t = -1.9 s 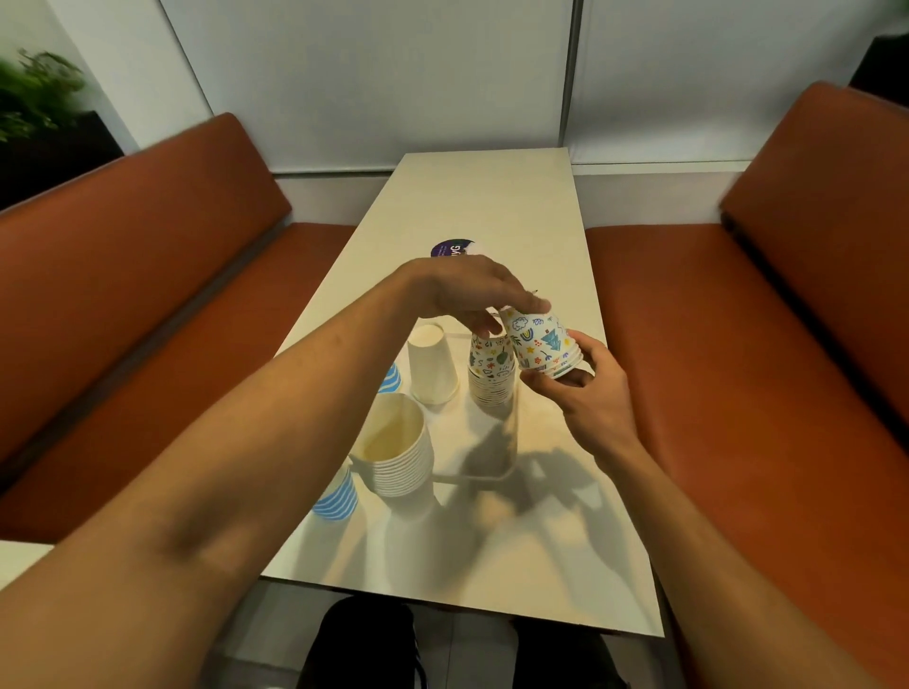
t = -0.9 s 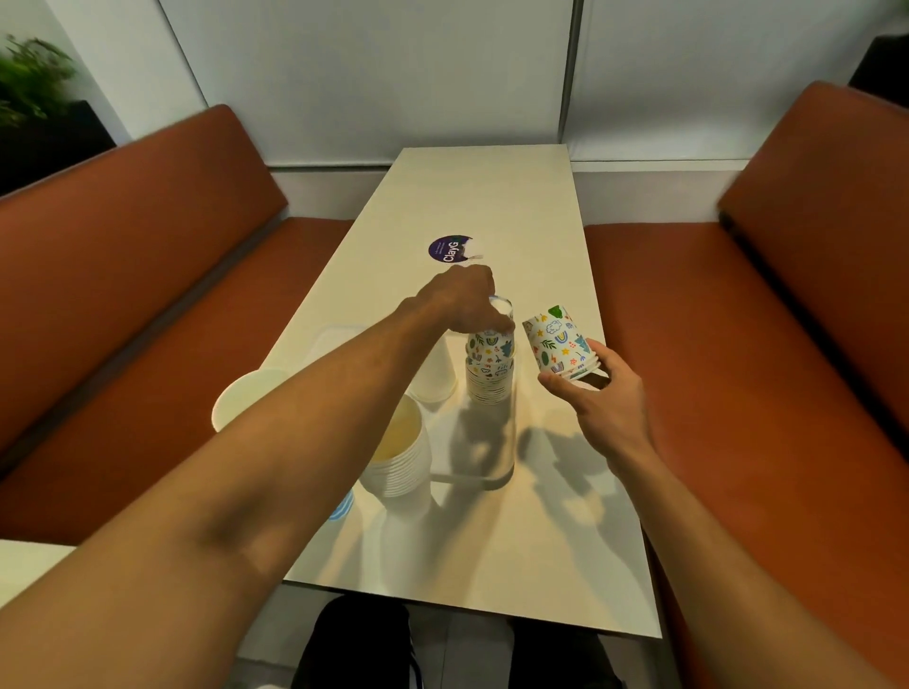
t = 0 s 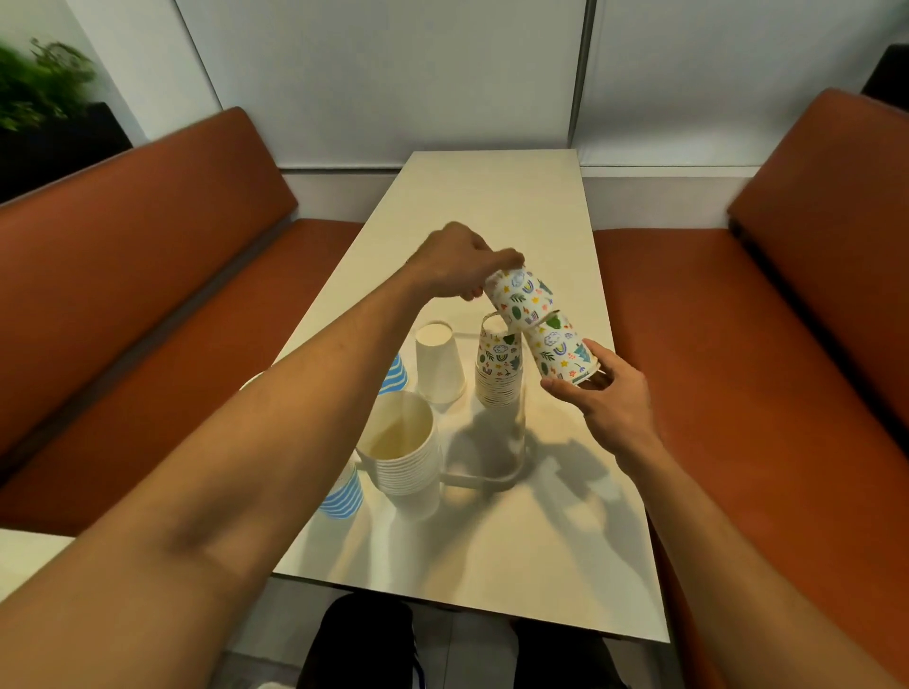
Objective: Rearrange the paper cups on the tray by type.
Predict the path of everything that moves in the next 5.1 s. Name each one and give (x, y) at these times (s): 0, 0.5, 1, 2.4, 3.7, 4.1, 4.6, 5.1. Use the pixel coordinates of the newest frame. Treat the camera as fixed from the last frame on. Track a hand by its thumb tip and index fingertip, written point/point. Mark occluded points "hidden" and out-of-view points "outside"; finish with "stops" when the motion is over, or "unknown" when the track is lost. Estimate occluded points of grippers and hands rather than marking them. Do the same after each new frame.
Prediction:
stack of floral paper cups: (562, 351) (566, 350) (555, 335) (494, 336) stops
floral paper cup: (520, 297) (501, 343) (499, 345) hidden hidden hidden hidden hidden
stack of white paper cups: (402, 452) (402, 452) (402, 452) (402, 452) (408, 443) (418, 467) (446, 489) (593, 360)
white paper cup: hidden hidden hidden hidden hidden (313, 601) (330, 668) (237, 543)
left hand: (519, 257)/(493, 275) (526, 317)/(496, 299) (557, 275)/(528, 288) (513, 249)/(488, 224) (413, 542)/(382, 498) (350, 520)/(389, 507) (362, 555)/(400, 535) (344, 427)/(288, 374)
right hand: (543, 383)/(579, 340) (544, 378)/(579, 345) (533, 364)/(554, 339) (488, 358)/(533, 317) (374, 502)/(414, 441) (377, 511)/(413, 437) (408, 501)/(426, 450) (571, 345)/(595, 312)

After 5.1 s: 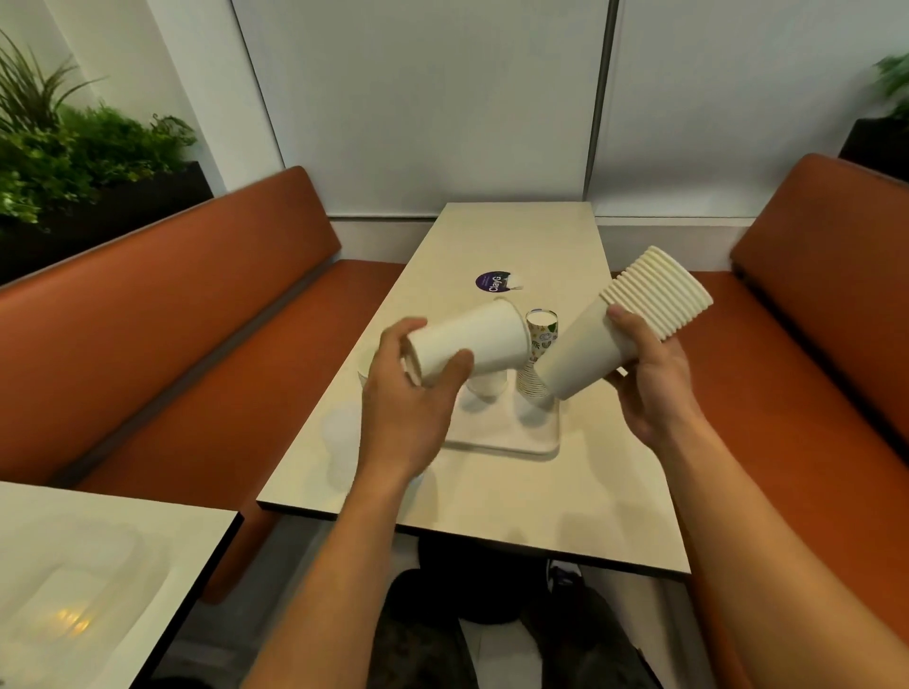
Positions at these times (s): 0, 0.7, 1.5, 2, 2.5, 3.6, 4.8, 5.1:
stack of white paper cups: (622, 324) (632, 352) (595, 367) (557, 390) (572, 398) (586, 373) (594, 351) (592, 352)
white paper cup: (470, 341) (498, 306) (505, 319) (505, 319) (505, 319) hidden hidden hidden
white paper cup: hidden hidden (560, 369) (525, 385) (522, 367) (492, 347) (496, 348) hidden
white paper cup: hidden hidden hidden hidden hidden (572, 333) (481, 277) (494, 300)
left hand: (465, 349)/(426, 319) (501, 312)/(474, 283) (521, 354)/(483, 350) (530, 373)/(509, 367) (548, 368)/(531, 360) (510, 362)/(474, 337) (488, 287)/(449, 285) (507, 317)/(470, 302)
right hand: (608, 309)/(622, 296) (626, 337)/(635, 324) (601, 359)/(609, 345) (574, 384)/(605, 354) (565, 394)/(575, 370) (590, 385)/(609, 364) (594, 361)/(621, 342) (594, 361)/(618, 341)

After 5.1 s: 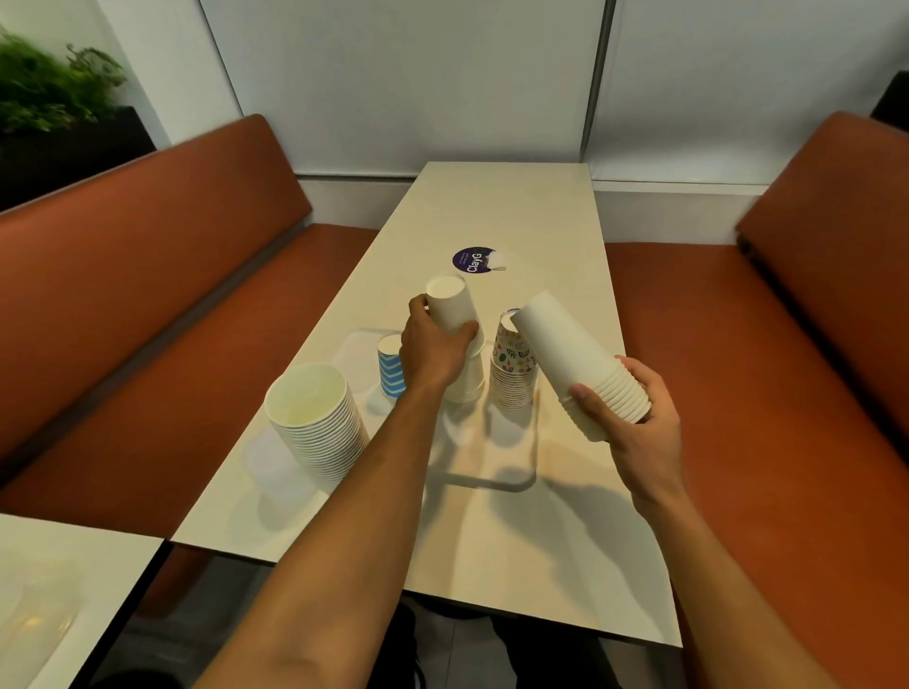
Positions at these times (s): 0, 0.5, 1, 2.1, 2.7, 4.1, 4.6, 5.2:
stack of white paper cups: (579, 365) (570, 366) (538, 378) (581, 352) (546, 362) (559, 353) (530, 357) (556, 359)
white paper cup: (453, 313) (456, 341) (456, 341) hidden hidden hidden hidden hidden
white paper cup: (562, 347) (554, 347) (516, 360) (454, 313) (454, 323) hidden hidden hidden
white paper cup: hidden hidden hidden (567, 333) (532, 345) (454, 332) (454, 332) hidden
white paper cup: hidden hidden hidden hidden hidden (547, 339) (515, 342) (485, 305)
left hand: (477, 321)/(433, 300) (459, 344)/(419, 315) (509, 371)/(504, 358) (475, 325)/(432, 304) (495, 327)/(491, 327) (465, 294)/(423, 291) (493, 326)/(503, 326) (469, 284)/(472, 296)
right hand: (579, 392)/(612, 361) (572, 394)/(602, 362) (539, 403)/(565, 366) (581, 375)/(608, 350) (551, 383)/(571, 353) (559, 385)/(594, 354) (540, 386)/(565, 353) (548, 379)/(578, 346)

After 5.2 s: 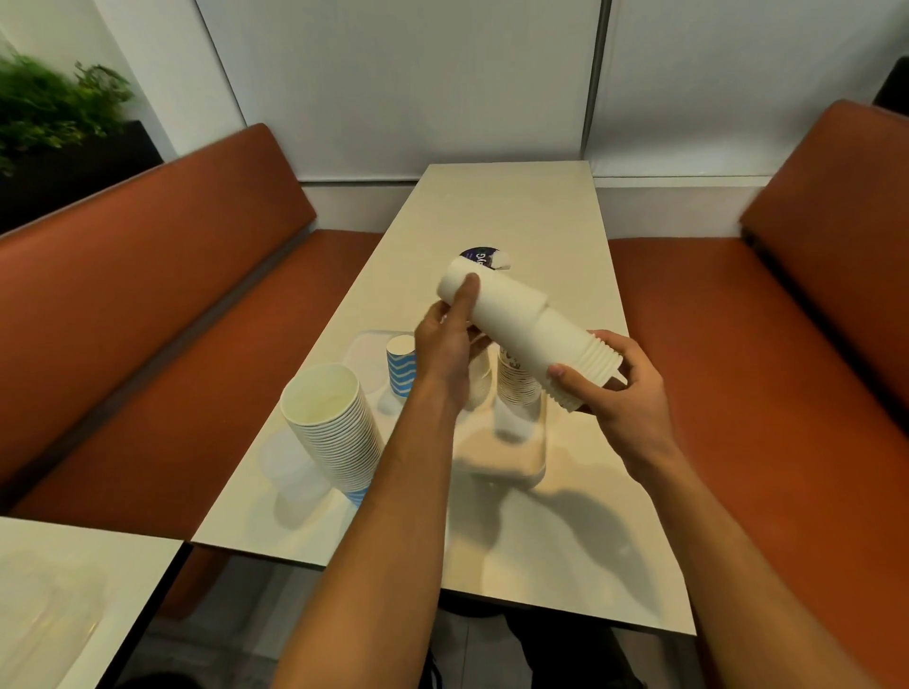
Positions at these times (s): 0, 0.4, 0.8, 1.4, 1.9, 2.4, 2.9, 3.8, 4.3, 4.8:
stack of white paper cups: (562, 354) (578, 326) (569, 336) (538, 347) (561, 345) (566, 339) (555, 337) (567, 334) (568, 329) (555, 333)
white paper cup: (491, 303) (451, 290) (462, 317) (454, 315) hidden hidden hidden hidden hidden hidden
white paper cup: hidden (566, 313) (556, 322) (524, 335) (447, 289) (456, 295) (471, 341) (471, 341) hidden hidden
white paper cup: hidden hidden hidden hidden (550, 333) (555, 329) (543, 326) (462, 287) (456, 283) (470, 340)
left hand: (474, 282)/(478, 295) (467, 272)/(422, 268) (485, 311)/(440, 297) (511, 312)/(501, 311) (448, 267)/(415, 281) (482, 288)/(431, 276) (466, 283)/(426, 280) (474, 260)/(455, 272) (488, 276)/(434, 267) (476, 280)/(426, 273)
right hand: (555, 373)/(583, 340) (578, 352)/(613, 329) (569, 359)/(603, 335) (546, 373)/(568, 338) (562, 370)/(594, 339) (566, 364)/(600, 336) (560, 360)/(601, 327) (571, 362)/(606, 322) (577, 357)/(612, 323) (568, 359)/(599, 323)

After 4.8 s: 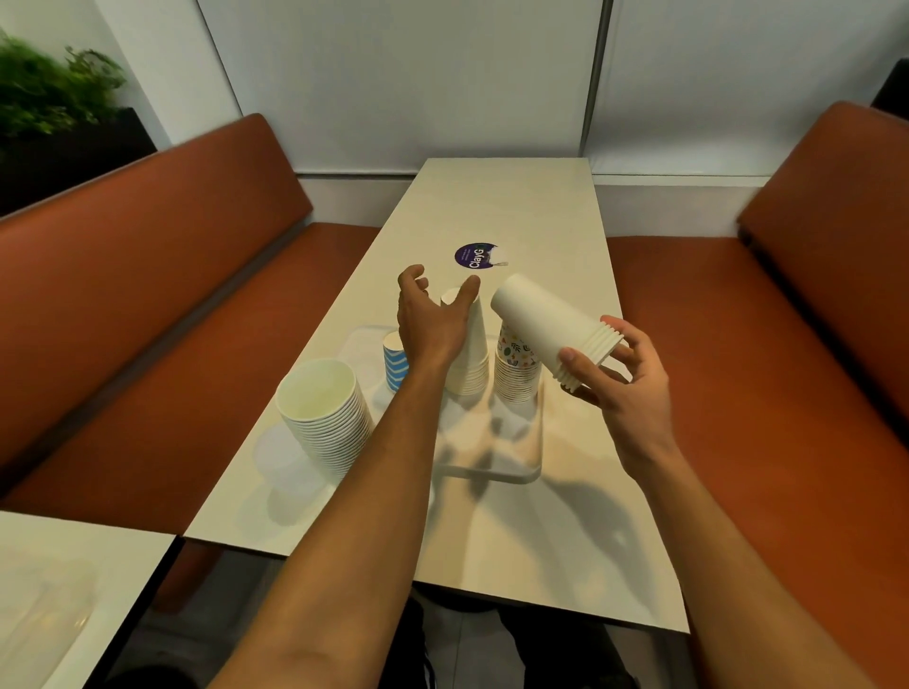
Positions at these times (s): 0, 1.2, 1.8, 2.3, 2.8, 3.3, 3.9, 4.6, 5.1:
stack of white paper cups: (554, 331) (565, 330) (556, 336) (529, 338) (568, 329) (569, 327) (536, 335) (529, 322) (575, 307)
white paper cup: (544, 322) (430, 276) (458, 316) (458, 316) hidden hidden hidden hidden hidden
white paper cup: hidden (558, 328) (545, 333) (517, 337) (448, 287) (456, 281) (469, 302) stops
white paper cup: hidden hidden hidden hidden (563, 325) (563, 323) (530, 332) (522, 317) (435, 248)
left hand: (475, 276)/(425, 268) (459, 266)/(408, 266) (476, 281)/(421, 270) (514, 318)/(503, 308) (450, 274)/(406, 277) (482, 277)/(430, 264) (489, 310)/(472, 306) (506, 297)/(496, 298) (452, 232)/(395, 224)
right hand: (566, 357)/(598, 322) (580, 353)/(613, 322) (574, 354)/(600, 326) (553, 352)/(569, 325) (582, 350)/(608, 325) (585, 347)/(610, 323) (577, 344)/(585, 322) (570, 335)/(580, 306) (601, 330)/(627, 303)

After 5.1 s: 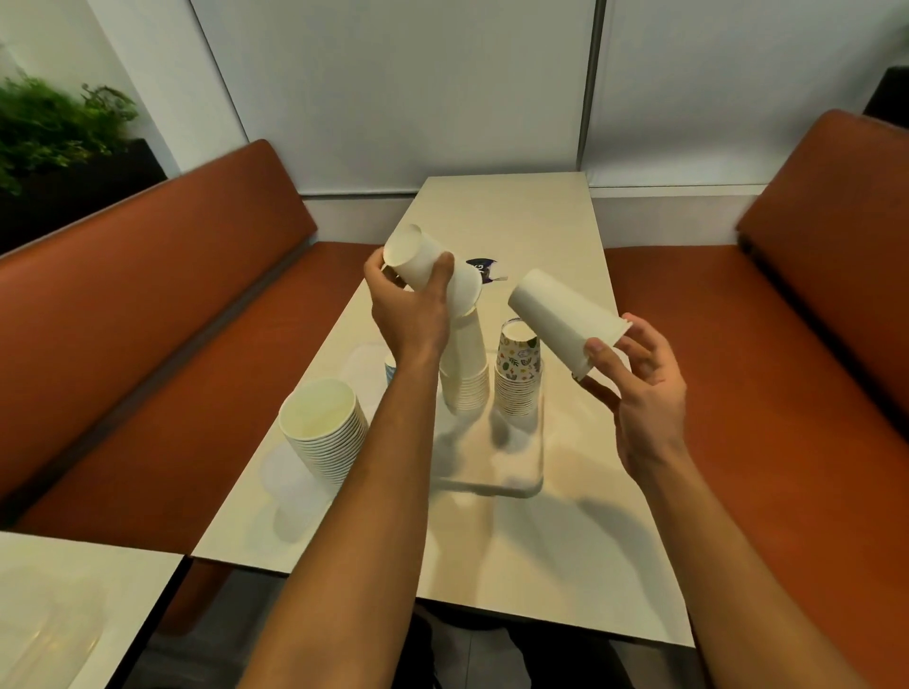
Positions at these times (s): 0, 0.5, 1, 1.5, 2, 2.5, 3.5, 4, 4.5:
stack of white paper cups: (568, 322) (556, 334) (535, 328) (548, 336) (590, 308) (527, 288) (456, 315) (458, 323) (458, 323)
white paper cup: (430, 269) (459, 311) (474, 359) (474, 359) hidden hidden hidden hidden hidden
white paper cup: (565, 320) (552, 331) (531, 325) (494, 304) (447, 282) (465, 328) hidden hidden hidden
left hand: (447, 253)/(392, 246) (484, 306)/(436, 290) (478, 276)/(472, 288) (474, 276)/(465, 279) (469, 260)/(419, 246) (451, 248)/(424, 250) (471, 299)/(434, 287) (478, 289)/(445, 254) (296, 528)/(275, 501)
right hand: (593, 345)/(619, 316) (581, 352)/(606, 322) (573, 335)/(586, 315) (561, 345)/(586, 317) (572, 348)/(593, 325) (503, 333)/(545, 289) (492, 328)/(484, 279) (512, 323)/(517, 277) (425, 507)/(438, 457)

